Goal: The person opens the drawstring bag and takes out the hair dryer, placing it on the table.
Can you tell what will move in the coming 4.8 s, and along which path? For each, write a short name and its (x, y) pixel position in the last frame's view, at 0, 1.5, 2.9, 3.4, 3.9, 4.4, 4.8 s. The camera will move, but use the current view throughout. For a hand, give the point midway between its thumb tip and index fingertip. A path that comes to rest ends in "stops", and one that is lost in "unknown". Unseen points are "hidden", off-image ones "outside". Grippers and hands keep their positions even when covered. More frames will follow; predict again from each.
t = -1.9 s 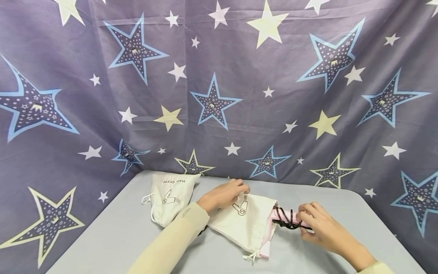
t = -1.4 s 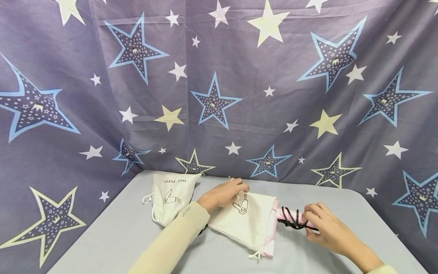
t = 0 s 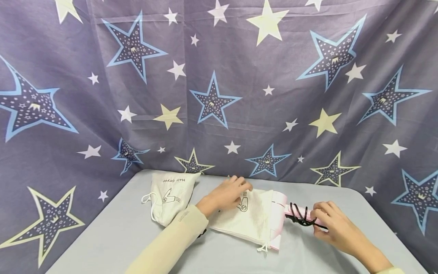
pink hair dryer with black cord: (291, 215) (291, 214) (315, 218) (323, 208) (334, 192) (341, 192) (338, 194)
left hand: (240, 193) (245, 235) stops
right hand: (308, 222) (310, 223) (337, 228) (342, 219) (345, 209) stops

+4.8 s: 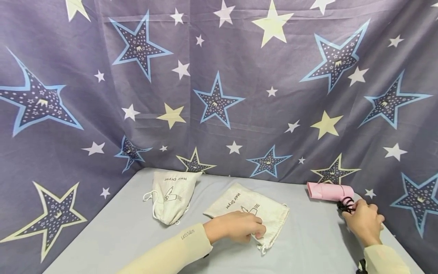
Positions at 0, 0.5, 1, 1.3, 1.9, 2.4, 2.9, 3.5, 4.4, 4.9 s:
cream drawstring bag: (250, 209) (250, 210) (250, 210) (250, 210) (250, 210) (250, 209) (250, 209) (254, 210) (268, 206) (279, 208)
left hand: (245, 233) (245, 235) (244, 236) (245, 236) (245, 235) (246, 234) (246, 234) (250, 235) (261, 229) (266, 229)
right hand: (343, 209) (343, 213) (342, 209) (330, 209) (297, 203) (275, 203) (272, 205) (277, 205) (293, 207) (303, 206)

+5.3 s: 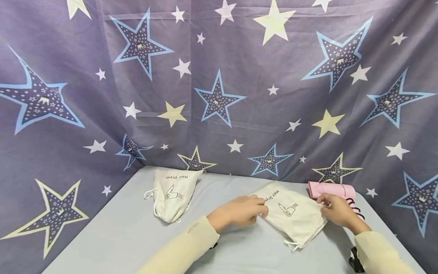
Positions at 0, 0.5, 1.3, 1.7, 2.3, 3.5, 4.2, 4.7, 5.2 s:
cream drawstring bag: (289, 212) (298, 213) stops
cream drawstring bag: (173, 194) (173, 194) (173, 194) (175, 194) (176, 194) (183, 194) (195, 196) (203, 196) (211, 198)
left hand: (252, 215) (227, 207) (184, 181) (174, 185) (175, 189) (185, 190) (197, 192) (205, 193) (214, 194)
right hand: (313, 205) (324, 208) (324, 209) stops

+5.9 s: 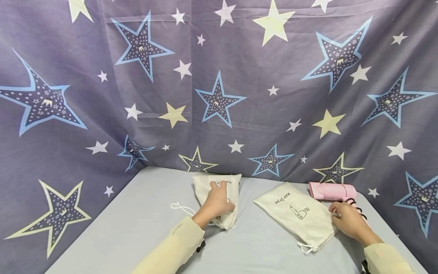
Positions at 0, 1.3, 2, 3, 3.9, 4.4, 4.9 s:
left hand: (223, 194) (227, 195) (227, 224) (226, 214) (228, 193) (230, 192) (234, 193)
right hand: (325, 213) (308, 204) (277, 201) (246, 204) (237, 192) stops

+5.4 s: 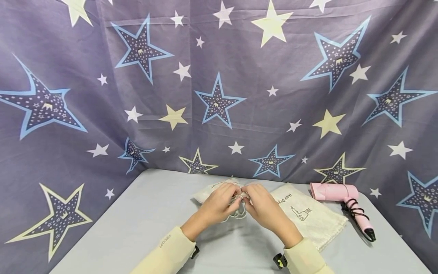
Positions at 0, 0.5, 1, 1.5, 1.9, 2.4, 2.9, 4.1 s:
cream drawstring bag: (226, 196) (227, 197) (226, 197) (227, 198) (227, 197) (230, 196) (231, 196) (237, 194)

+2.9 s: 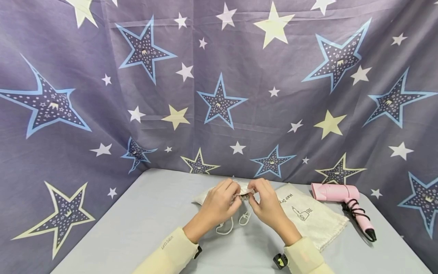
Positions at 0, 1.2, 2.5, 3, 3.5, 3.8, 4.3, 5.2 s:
left hand: (231, 195) (229, 193) (225, 195) (224, 193) (222, 193) (221, 191) (220, 192) (217, 192)
right hand: (244, 190) (247, 192) (250, 193) (253, 193) (255, 194) (257, 193) (260, 192) (262, 193)

